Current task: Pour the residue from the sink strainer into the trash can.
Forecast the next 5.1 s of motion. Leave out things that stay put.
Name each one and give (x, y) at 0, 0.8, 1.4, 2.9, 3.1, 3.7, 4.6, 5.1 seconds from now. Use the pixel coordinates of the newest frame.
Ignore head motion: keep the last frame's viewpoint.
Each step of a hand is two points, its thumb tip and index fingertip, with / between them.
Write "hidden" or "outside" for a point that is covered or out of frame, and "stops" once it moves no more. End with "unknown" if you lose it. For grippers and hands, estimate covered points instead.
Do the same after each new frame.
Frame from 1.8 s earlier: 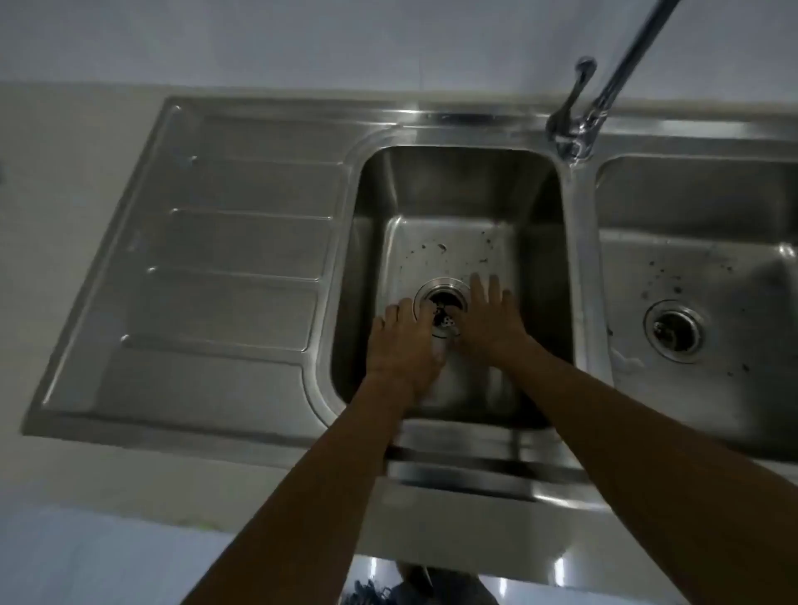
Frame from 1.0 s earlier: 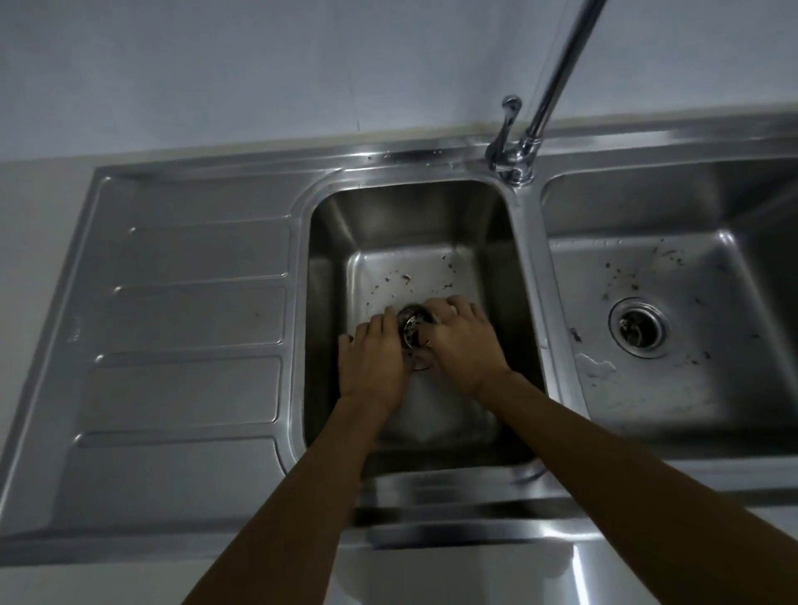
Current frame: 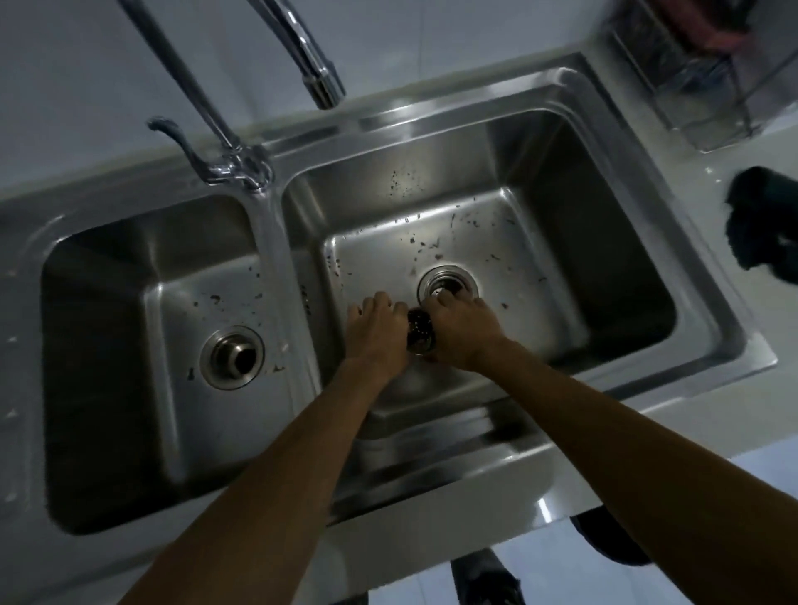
perforated metal strainer cup: (420, 332) (424, 332) (429, 336) hidden hidden (428, 335) (770, 371) outside
perforated metal strainer cup: (446, 289) (446, 289) (452, 295) hidden (489, 322) (489, 322) (489, 322) hidden
thin red brush: hidden hidden hidden (761, 111) (756, 96) (558, 265) outside outside
left hand: (412, 343)/(404, 311) (440, 341)/(410, 274) (443, 330)/(416, 269) (737, 191)/(713, 118) (672, 208)/(638, 145) (443, 376)/(422, 303) outside/(796, 334) outside
right hand: (423, 352)/(429, 302) (448, 317)/(457, 273) (462, 311)/(462, 294) (756, 149)/(779, 75) (744, 142)/(744, 106) (548, 265)/(541, 261) outside outside

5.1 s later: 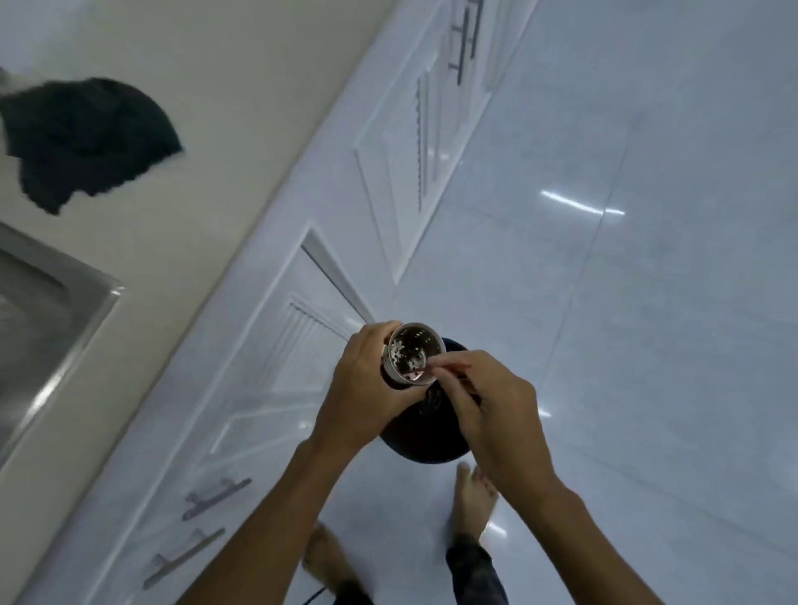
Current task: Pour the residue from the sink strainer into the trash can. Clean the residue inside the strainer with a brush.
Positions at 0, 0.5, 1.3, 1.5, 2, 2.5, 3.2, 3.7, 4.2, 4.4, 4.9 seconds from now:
perforated metal strainer cup: (413, 354) (420, 393) (417, 408) (422, 410) (429, 405) (415, 415) (424, 406) (418, 418) (407, 355) (99, 323) outside
thin red brush: (451, 364) (453, 399) (456, 413) (459, 415) (457, 405) (443, 421) (456, 409) (462, 421) (554, 328) (386, 207) outside
left hand: (433, 383)/(403, 330) (432, 413)/(413, 372) (431, 423)/(411, 382) (436, 425)/(415, 380) (440, 422)/(432, 390) (423, 433)/(414, 397) (433, 423)/(422, 389) (427, 436)/(413, 400) (442, 382)/(384, 329) (266, 340)/(109, 271) outside
right hand: (441, 373)/(429, 360) (452, 407)/(448, 396) (457, 416)/(455, 410) (462, 415)/(460, 414) (457, 404)/(455, 403) (444, 422)/(441, 418) (463, 408)/(463, 404) (465, 422)/(466, 424) (580, 334)/(573, 330) (447, 206)/(431, 196) outside

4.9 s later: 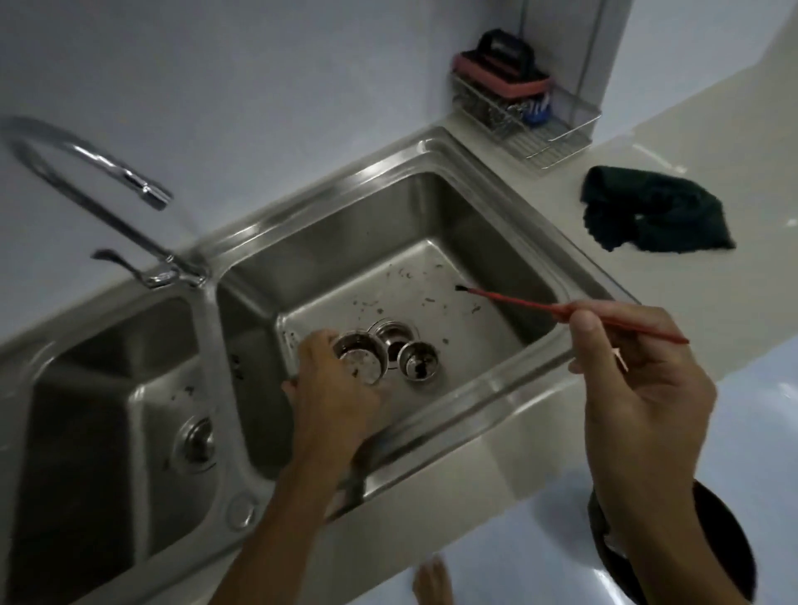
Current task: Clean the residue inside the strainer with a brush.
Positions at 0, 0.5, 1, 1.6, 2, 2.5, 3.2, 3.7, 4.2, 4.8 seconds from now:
perforated metal strainer cup: (359, 361) (359, 375) (355, 376) stops
perforated metal strainer cup: (418, 362) (418, 362) (418, 362) (457, 302) outside (742, 546) (689, 541) (660, 538) (682, 541) (678, 546)
thin red brush: (567, 312) (441, 311) (455, 310) (645, 352) outside outside (744, 586) (719, 587) (735, 594) (744, 591)
left hand: (397, 383)/(343, 339) (370, 394)/(350, 354) (401, 391)/(385, 332) (471, 333)/(462, 251) outside (758, 585)/(767, 531) (698, 566)/(714, 520) (679, 568)/(675, 525) (706, 574)/(705, 531) (709, 578)/(692, 540)
right hand: (585, 320)/(580, 308) (451, 314)/(445, 306) (459, 313)/(458, 306) (664, 360)/(653, 350) outside outside (748, 590)/(743, 581) (723, 588)/(716, 581) (740, 594)/(733, 588) (754, 594)/(742, 586)

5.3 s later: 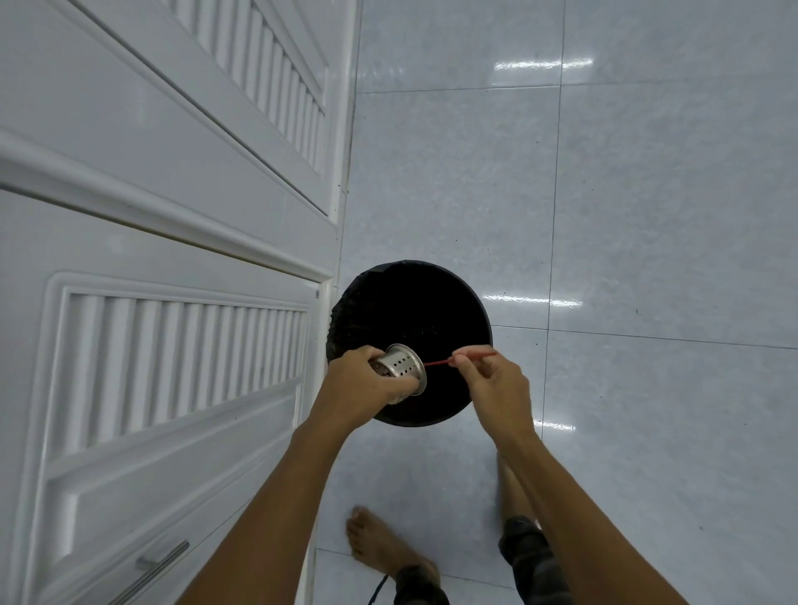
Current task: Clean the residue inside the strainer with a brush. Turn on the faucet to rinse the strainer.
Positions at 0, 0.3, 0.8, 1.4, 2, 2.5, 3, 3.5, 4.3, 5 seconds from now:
perforated metal strainer cup: (401, 369) (402, 366) (329, 306) hidden outside outside stops
thin red brush: (454, 359) (455, 345) (468, 258) hidden hidden hidden hidden hidden hidden hidden
left hand: (417, 381)/(392, 357) (423, 384)/(389, 347) (376, 337)/(293, 271) unknown
right hand: (459, 355)/(452, 354) (462, 341)/(458, 337) (498, 252)/(476, 246) unknown

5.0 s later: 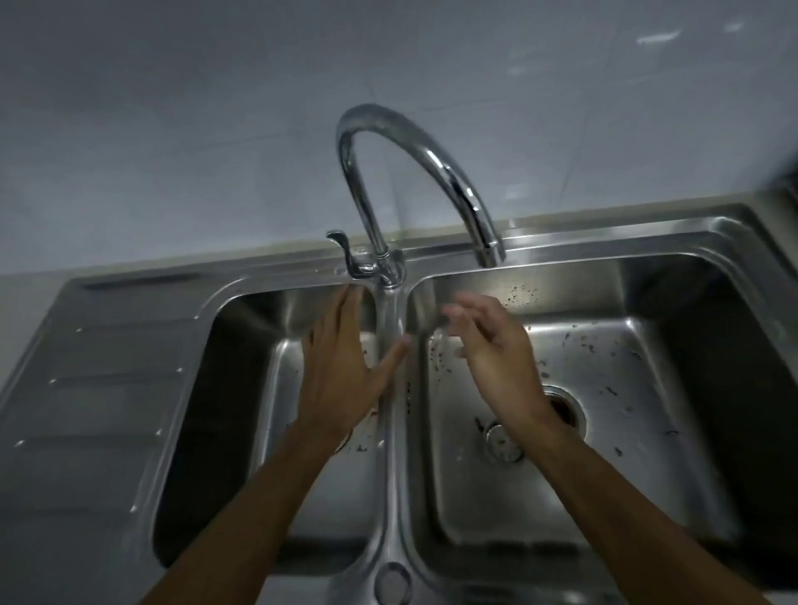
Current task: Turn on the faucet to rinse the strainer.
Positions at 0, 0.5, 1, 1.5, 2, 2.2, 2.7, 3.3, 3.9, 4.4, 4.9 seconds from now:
perforated metal strainer cup: (504, 442) (504, 442) (504, 442) (504, 442) (504, 442) (504, 442) (504, 442) (504, 442) (529, 414) (520, 418) (536, 419)
perforated metal strainer cup: (553, 446) (553, 446) (553, 446) (536, 415) (539, 421) (543, 413) (530, 414) (565, 485) stops
left hand: (407, 335)/(357, 281) (336, 253)/(321, 206) (432, 346)/(408, 309) (437, 357)/(412, 328) stops
right hand: (455, 310)/(451, 295) (374, 289)/(384, 270) (535, 474)/(572, 429) (524, 441)/(539, 395) (540, 402)/(529, 420) (548, 397)/(516, 415) (511, 436)/(537, 390) (552, 504)/(579, 445) (511, 435)/(540, 399) (500, 433)/(526, 393) (540, 393)/(520, 411)

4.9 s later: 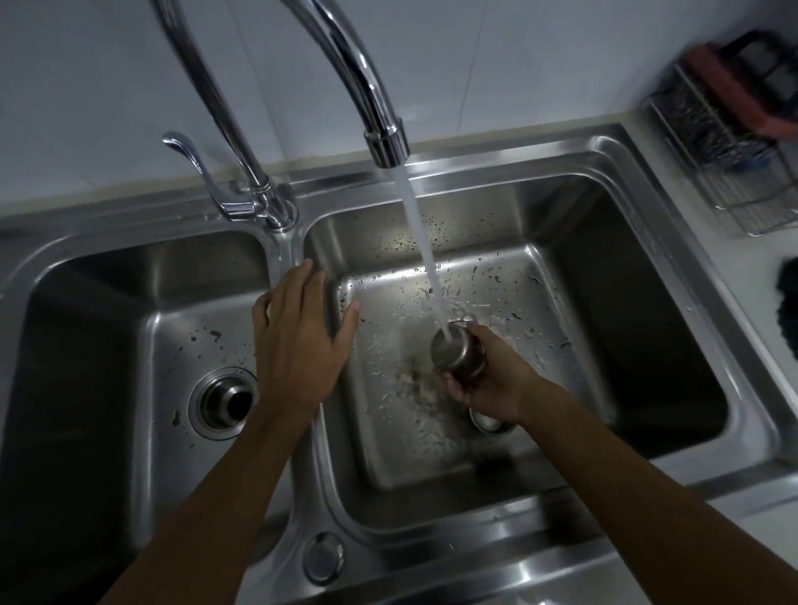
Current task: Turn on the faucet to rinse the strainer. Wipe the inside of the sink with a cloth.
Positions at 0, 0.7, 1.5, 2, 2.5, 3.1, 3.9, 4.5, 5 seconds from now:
perforated metal strainer cup: (456, 352) (412, 406) stops
dark green cloth: (789, 303) (789, 303) (789, 303) (789, 303) (769, 309) (378, 341) (485, 261) (462, 272) (525, 331)
left hand: (350, 302)/(312, 273) (350, 302)/(313, 272) (193, 171)/(183, 142) (442, 336)/(402, 298) (783, 375)/(730, 308) (409, 386)/(360, 343) (367, 365)/(329, 328) stops
right hand: (459, 325)/(441, 347) (410, 436)/(414, 374) (263, 222)/(250, 187) (566, 292)/(555, 251) outside (453, 374)/(416, 339) (489, 302)/(484, 266) (475, 313)/(448, 277) (568, 378)/(523, 346)

